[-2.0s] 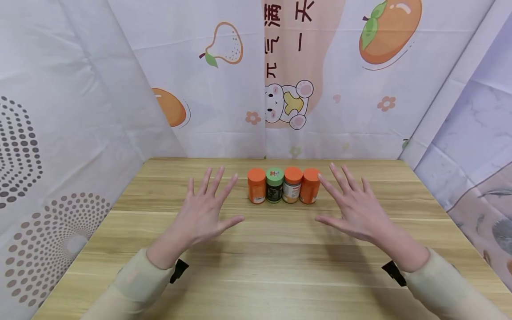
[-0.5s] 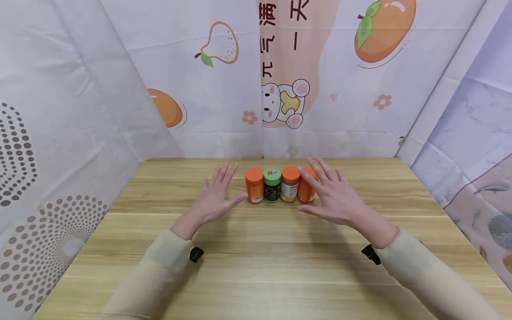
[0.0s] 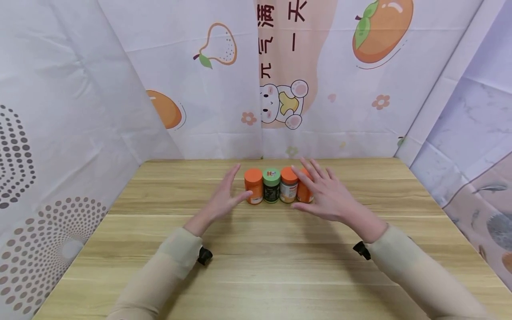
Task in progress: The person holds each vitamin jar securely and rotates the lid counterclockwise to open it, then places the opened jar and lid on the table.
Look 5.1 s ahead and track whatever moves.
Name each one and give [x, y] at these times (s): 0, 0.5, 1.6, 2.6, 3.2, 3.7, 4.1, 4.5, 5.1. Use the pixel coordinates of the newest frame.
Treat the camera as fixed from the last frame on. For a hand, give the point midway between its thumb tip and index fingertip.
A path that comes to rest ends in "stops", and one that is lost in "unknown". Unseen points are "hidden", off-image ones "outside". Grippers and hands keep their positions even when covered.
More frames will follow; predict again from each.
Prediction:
orange vitamin jar: [254, 190] [254, 190] [255, 190] [250, 190] [236, 187] [230, 188] [229, 190] [233, 194] [236, 199]
orange jar lid: [254, 176] [254, 176] [253, 176] [249, 177] [239, 174] [239, 176] [242, 180] [247, 185] [253, 190]
left hand: [244, 178] [246, 177] [250, 182] [248, 184] [237, 181] [235, 183] [236, 188] [240, 193] [244, 198]
right hand: [290, 187] [287, 179] [279, 162] [269, 160] [261, 163] [259, 168] [259, 172] [256, 179] [249, 189]

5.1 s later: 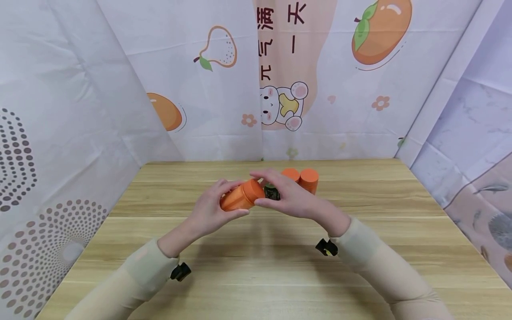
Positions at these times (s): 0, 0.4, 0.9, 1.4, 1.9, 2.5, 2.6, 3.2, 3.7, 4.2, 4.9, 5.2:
right hand: [250, 190] [250, 195] [253, 197] stops

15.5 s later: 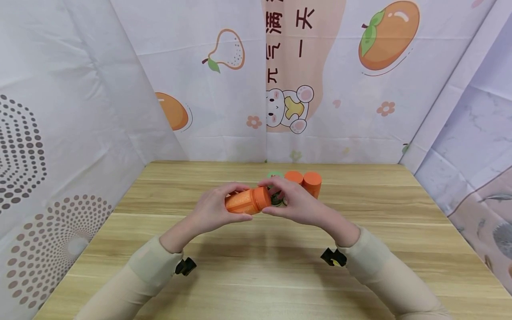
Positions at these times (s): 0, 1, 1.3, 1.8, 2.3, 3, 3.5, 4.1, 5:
orange vitamin jar: [242, 203] [244, 204] [244, 203] [244, 202] [245, 202] [245, 202] [244, 202] [241, 201] [227, 200]
orange jar lid: [262, 197] [264, 198] [263, 198] [264, 198] [265, 197] [265, 196] [266, 196] [270, 194] [273, 187]
left hand: [249, 206] [251, 208] [250, 207] [250, 206] [251, 206] [251, 206] [249, 205] [245, 205] [230, 203]
right hand: [258, 202] [258, 200] [258, 200] [259, 203] [260, 193] [260, 200] [261, 200] [265, 196] [268, 189]

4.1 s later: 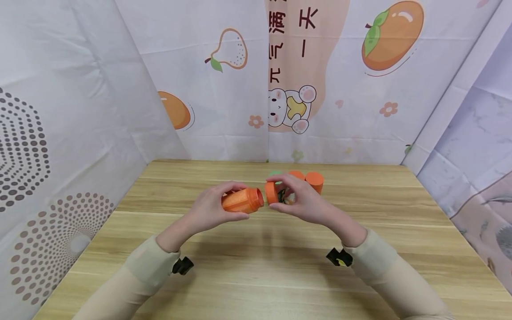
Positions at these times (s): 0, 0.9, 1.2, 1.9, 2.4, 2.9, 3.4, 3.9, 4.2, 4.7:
orange vitamin jar: [242, 201] [229, 199] [222, 198] [214, 197] [207, 196] [202, 193] [197, 192] stops
orange jar lid: [271, 194] [274, 187] [272, 184] [262, 186] [252, 190] [245, 189] [242, 187] [240, 188] stops
left hand: [246, 205] [232, 203] [226, 201] [217, 199] [210, 197] [201, 192] [194, 188] [193, 188] stops
right hand: [267, 196] [270, 189] [268, 185] [258, 187] [247, 191] [241, 190] [237, 189] [236, 190] stops

